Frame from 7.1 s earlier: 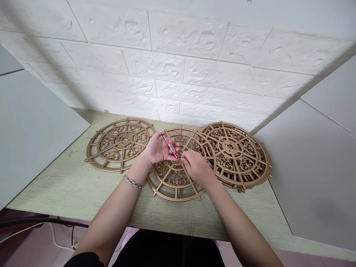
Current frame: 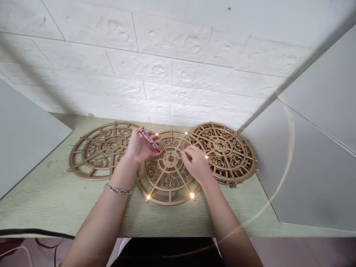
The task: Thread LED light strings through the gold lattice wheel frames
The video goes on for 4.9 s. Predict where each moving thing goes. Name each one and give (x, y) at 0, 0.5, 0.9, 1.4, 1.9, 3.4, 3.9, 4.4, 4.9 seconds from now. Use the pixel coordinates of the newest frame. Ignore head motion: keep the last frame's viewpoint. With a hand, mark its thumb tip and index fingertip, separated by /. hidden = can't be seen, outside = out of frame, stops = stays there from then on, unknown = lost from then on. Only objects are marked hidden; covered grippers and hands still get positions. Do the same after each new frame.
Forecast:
red and silver battery stick: (150, 141) (149, 140) (151, 141) (149, 142) (148, 144) (151, 144) (165, 153) (165, 151) (164, 155)
left hand: (144, 129)/(152, 134) (140, 129)/(153, 131) (143, 126)/(156, 129) (144, 127)/(146, 140) (144, 127)/(141, 140) (150, 125)/(155, 133) (166, 134)/(167, 153) (170, 136)/(165, 154) (173, 144)/(165, 155)
right hand: (184, 152)/(180, 157) (190, 154)/(184, 144) (185, 135)/(185, 126) (167, 141)/(173, 141) (169, 141)/(172, 146) (185, 138)/(183, 139) (173, 147)/(172, 151) (171, 149)/(171, 152) (171, 150)/(170, 152)

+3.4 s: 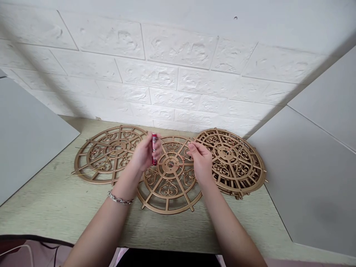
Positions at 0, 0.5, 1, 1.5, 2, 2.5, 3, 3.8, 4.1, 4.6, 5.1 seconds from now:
red and silver battery stick: (155, 149) (168, 159) (168, 157) (167, 161) (159, 160) (152, 153) (150, 151) (152, 153) (153, 154) stops
left hand: (154, 130)/(159, 138) (170, 139)/(170, 159) (173, 142)/(168, 160) (176, 150)/(168, 161) (167, 145)/(161, 154) (150, 140)/(145, 147) (147, 141)/(142, 147) (152, 139)/(146, 146) (153, 140)/(148, 147) (158, 141)/(152, 148) (156, 141)/(151, 148)
right hand: (189, 144)/(187, 145) (177, 154)/(175, 157) (175, 156)/(175, 159) (175, 156)/(174, 159) (188, 145)/(187, 144) (181, 160)/(184, 169) (175, 167)/(177, 173) (164, 174)/(169, 169) (166, 174)/(167, 167) (163, 178)/(163, 174) (162, 178)/(158, 174)

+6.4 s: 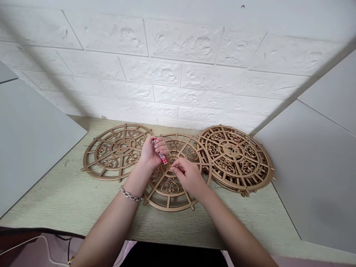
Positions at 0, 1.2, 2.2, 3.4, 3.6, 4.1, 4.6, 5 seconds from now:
red and silver battery stick: (160, 151) (166, 152) hidden hidden hidden (169, 160) (168, 160) (163, 162)
left hand: (159, 137)/(155, 143) (163, 137)/(161, 143) (177, 148)/(180, 145) (181, 153)/(181, 154) (181, 153)/(181, 155) (179, 149)/(184, 155) (179, 150)/(185, 156) (175, 147)/(182, 153)
right hand: (172, 168)/(173, 170) (174, 166)/(175, 170) (193, 154)/(185, 154) (186, 156)/(178, 158) (186, 156)/(178, 158) (191, 150)/(183, 152) (194, 150)/(191, 161) (196, 156)/(190, 155)

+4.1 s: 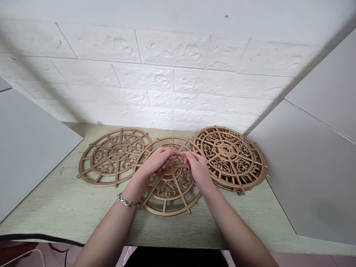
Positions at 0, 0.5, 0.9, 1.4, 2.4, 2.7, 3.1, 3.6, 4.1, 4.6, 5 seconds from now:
red and silver battery stick: (165, 163) (164, 163) (160, 165) (158, 165) (157, 159) (157, 157) (160, 158) (161, 159) (161, 159) (165, 151) (165, 152)
left hand: (174, 152)/(180, 158) (175, 153)/(181, 158) (171, 149)/(178, 155) (170, 151)/(175, 157) (162, 143)/(165, 143) (159, 145)/(157, 143) (159, 147)/(159, 144) (161, 146)/(160, 144) (162, 145)/(160, 144) (159, 138)/(170, 146) (159, 138)/(172, 149)
right hand: (186, 152)/(179, 155) (189, 152)/(187, 163) (192, 158)/(185, 157) (184, 162)/(175, 160) (186, 153)/(182, 156) (169, 171)/(166, 171) (166, 174)/(168, 176) (166, 174)/(168, 177) (168, 172)/(170, 175) (178, 162)/(179, 165) (176, 164)/(178, 165)

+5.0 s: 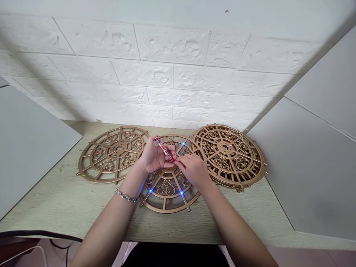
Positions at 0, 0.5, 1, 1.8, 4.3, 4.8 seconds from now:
red and silver battery stick: (165, 149) (162, 150) (163, 150) (157, 147) (150, 139) (153, 152)
left hand: (158, 136)/(172, 146) (159, 135)/(170, 146) (160, 134)/(170, 147) (153, 133)/(160, 141) (150, 134)/(156, 138) (147, 129)/(157, 148)
right hand: (176, 161)/(177, 163) (174, 164)/(174, 166) (174, 163)/(172, 165) (192, 150)/(188, 144) (149, 146)/(150, 151) (166, 150)/(170, 153)

